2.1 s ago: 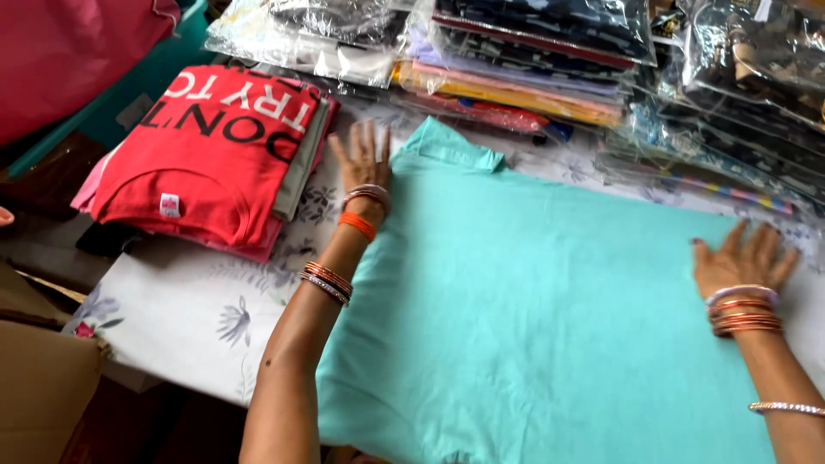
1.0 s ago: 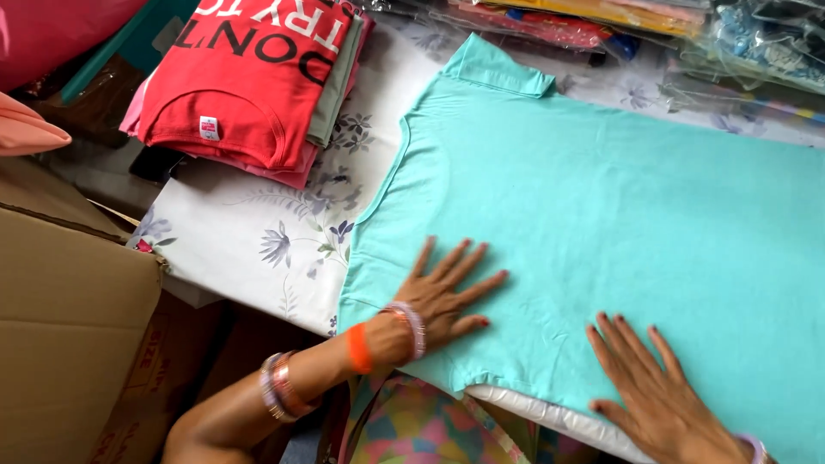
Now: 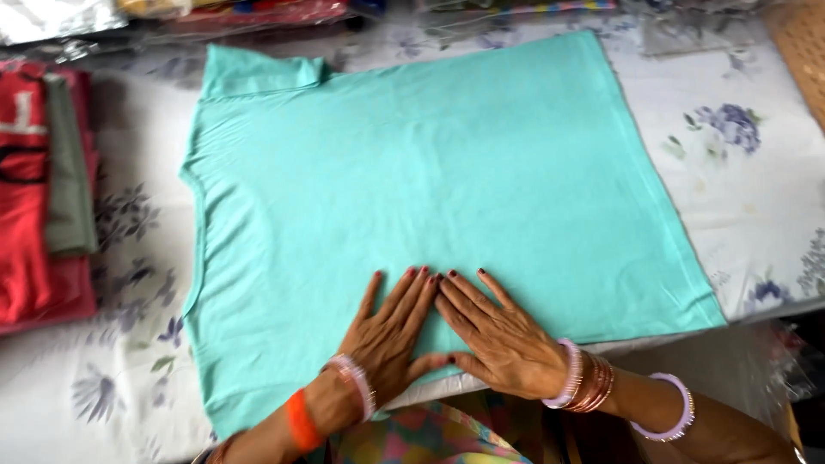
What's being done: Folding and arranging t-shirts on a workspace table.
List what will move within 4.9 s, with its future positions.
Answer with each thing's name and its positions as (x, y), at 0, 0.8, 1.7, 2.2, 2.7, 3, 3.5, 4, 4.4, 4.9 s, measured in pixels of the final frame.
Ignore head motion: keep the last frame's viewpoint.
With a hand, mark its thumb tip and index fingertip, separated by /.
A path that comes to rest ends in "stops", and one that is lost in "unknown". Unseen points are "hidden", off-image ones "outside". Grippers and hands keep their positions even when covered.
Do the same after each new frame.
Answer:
left hand: (443, 358)/(428, 282) (373, 337)/(341, 257) unknown
right hand: (455, 355)/(448, 289) (511, 310)/(520, 238) (640, 257)/(677, 200) (685, 306)/(720, 256) (458, 275)/(446, 212) (580, 157)/(595, 110) (417, 211)/(402, 173) (557, 65)/(577, 30) (409, 164)/(395, 130) (443, 79)/(443, 41)

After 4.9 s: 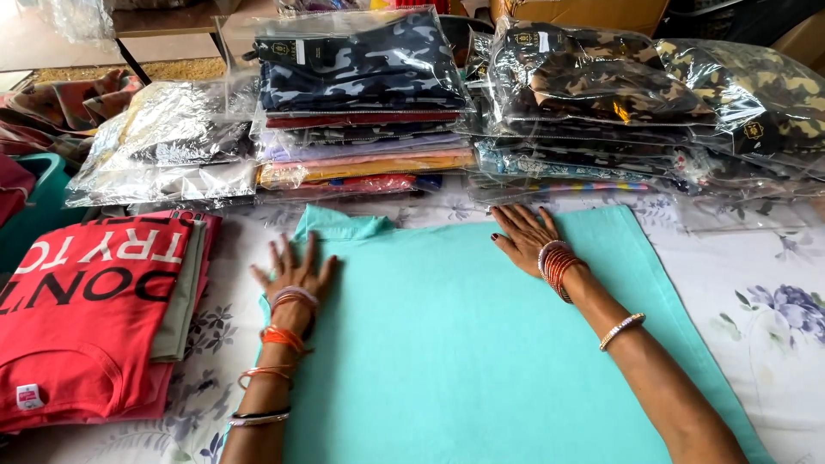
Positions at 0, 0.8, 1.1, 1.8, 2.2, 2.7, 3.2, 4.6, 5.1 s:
turquoise t-shirt: (483, 342) (483, 342) (483, 342) (483, 342) (483, 342) (483, 342) (483, 342) (483, 342) (475, 366)
left hand: (341, 263)/(321, 234) (325, 256)/(295, 235) (373, 266)/(340, 231) (288, 255)/(260, 235) (431, 290)/(409, 249) (292, 288)/(276, 261) (412, 344)/(388, 292) outside outside
right hand: (495, 238)/(497, 207) (408, 257)/(415, 220) (407, 302)/(407, 259) (614, 233)/(639, 207) (453, 319)/(463, 273) (640, 289)/(665, 254) (501, 359)/(520, 304) outside/(687, 458) outside

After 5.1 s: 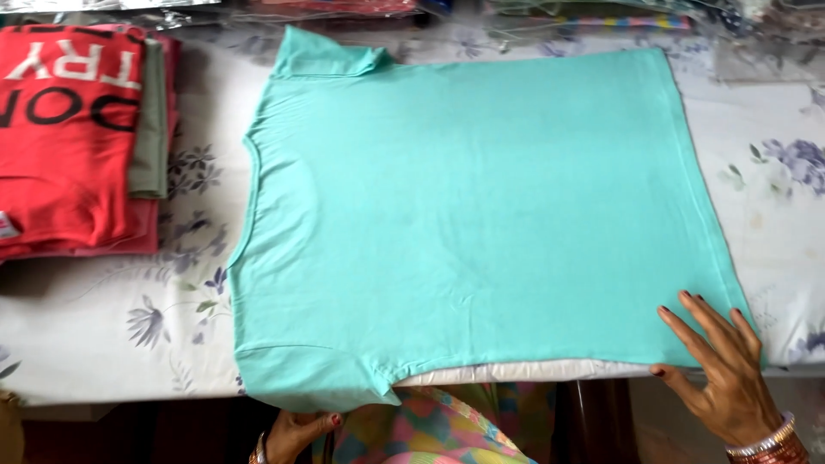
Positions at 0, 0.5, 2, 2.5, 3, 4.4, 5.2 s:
turquoise t-shirt: (477, 213) (477, 210) hidden (447, 186) (477, 179) (474, 174) (483, 180)
left hand: (329, 455)/(334, 423) (252, 433)/(275, 413) (199, 222)/(211, 213) (249, 295)/(230, 290) (226, 290)/(215, 273) (397, 220)/(405, 202) (478, 341)/(501, 273)
right hand: (658, 366)/(665, 311) (608, 381)/(617, 316) unknown

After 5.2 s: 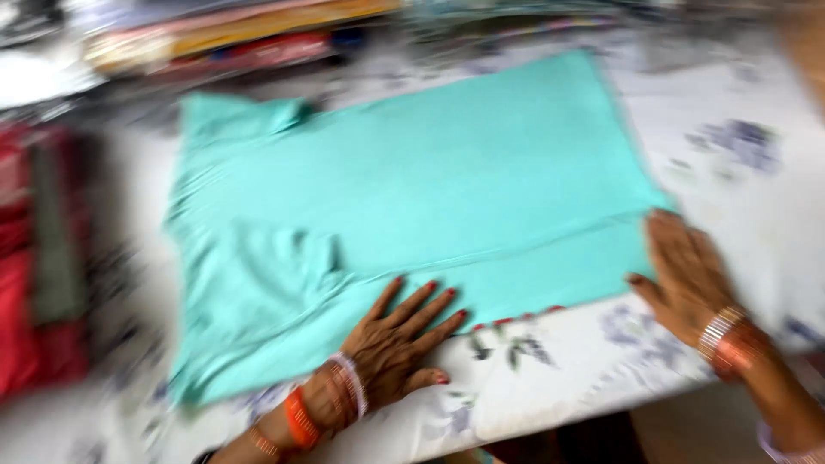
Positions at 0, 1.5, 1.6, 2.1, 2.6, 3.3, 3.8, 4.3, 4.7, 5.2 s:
turquoise t-shirt: (419, 226) (419, 226) (419, 226) (426, 220) (417, 224) (423, 216) (423, 216) (423, 216) (423, 216) (431, 207)
left hand: (451, 385)/(463, 309) (238, 372)/(198, 326) (227, 357)/(192, 315) (212, 279)/(264, 334) (160, 258)/(208, 259) (296, 302)/(274, 254) (314, 307)/(294, 254) (264, 261)/(262, 244) (264, 124)/(230, 81) (284, 111)/(275, 89)
right hand: (631, 276)/(655, 215) (666, 234)/(678, 200) (645, 232)/(647, 201) (326, 249)/(317, 207) (299, 289)/(286, 280) (339, 370)/(312, 303) (538, 260)/(533, 202) (599, 185)/(601, 136) (571, 70)/(534, 45) (549, 78)/(545, 63)

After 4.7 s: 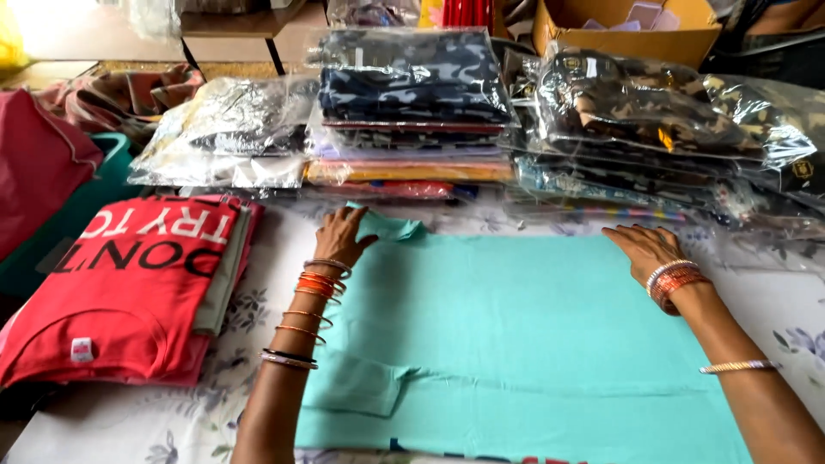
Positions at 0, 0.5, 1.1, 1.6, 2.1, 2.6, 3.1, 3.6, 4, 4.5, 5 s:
turquoise t-shirt: (503, 342) (498, 342) (504, 359) (492, 372) (487, 377) (507, 372) (482, 377) (495, 380) stops
left hand: (379, 242)/(366, 208) (396, 236)/(394, 220) (404, 243)/(384, 217) (336, 310)/(350, 301) (313, 341)/(335, 315) (274, 305)/(277, 305) (298, 291)/(280, 280) (311, 276)/(310, 262) (382, 300)/(392, 279) (400, 323)/(410, 291) (351, 296)/(346, 264)
right hand: (641, 255)/(608, 229) (620, 257)/(617, 244) (642, 264)/(641, 260) (657, 337)/(657, 329) (686, 355)/(666, 344) (688, 359)/(662, 356) (678, 361)/(653, 353) (713, 378)/(674, 368) (537, 352)/(543, 300) (514, 330)/(516, 287) (669, 318)/(674, 284)

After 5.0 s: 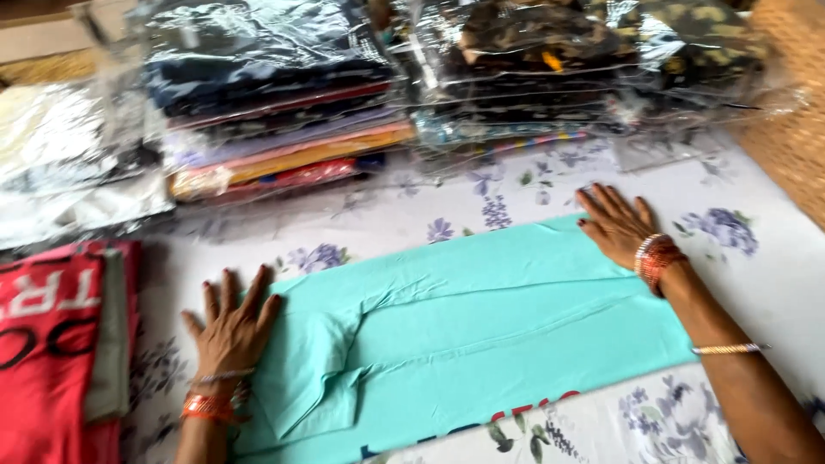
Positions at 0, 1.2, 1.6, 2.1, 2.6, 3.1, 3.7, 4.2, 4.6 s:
turquoise t-shirt: (464, 335) (464, 335) (455, 330) (451, 328) (451, 330) (446, 330) (450, 332) stops
left hand: (279, 302)/(263, 269) (273, 306)/(255, 276) (244, 292)/(262, 288) (240, 290)/(260, 285) (238, 288)/(247, 275) (237, 307)/(233, 284) (250, 334)/(251, 308) (314, 309)/(301, 276) (313, 328)/(281, 286)
right hand: (584, 225)/(582, 193) (545, 251)/(537, 216) (370, 353)/(357, 354) (352, 355)/(337, 350) (348, 291)/(349, 271) (345, 300)/(336, 281) (343, 301)/(337, 282) (338, 332)/(323, 295) (342, 344)/(324, 297)

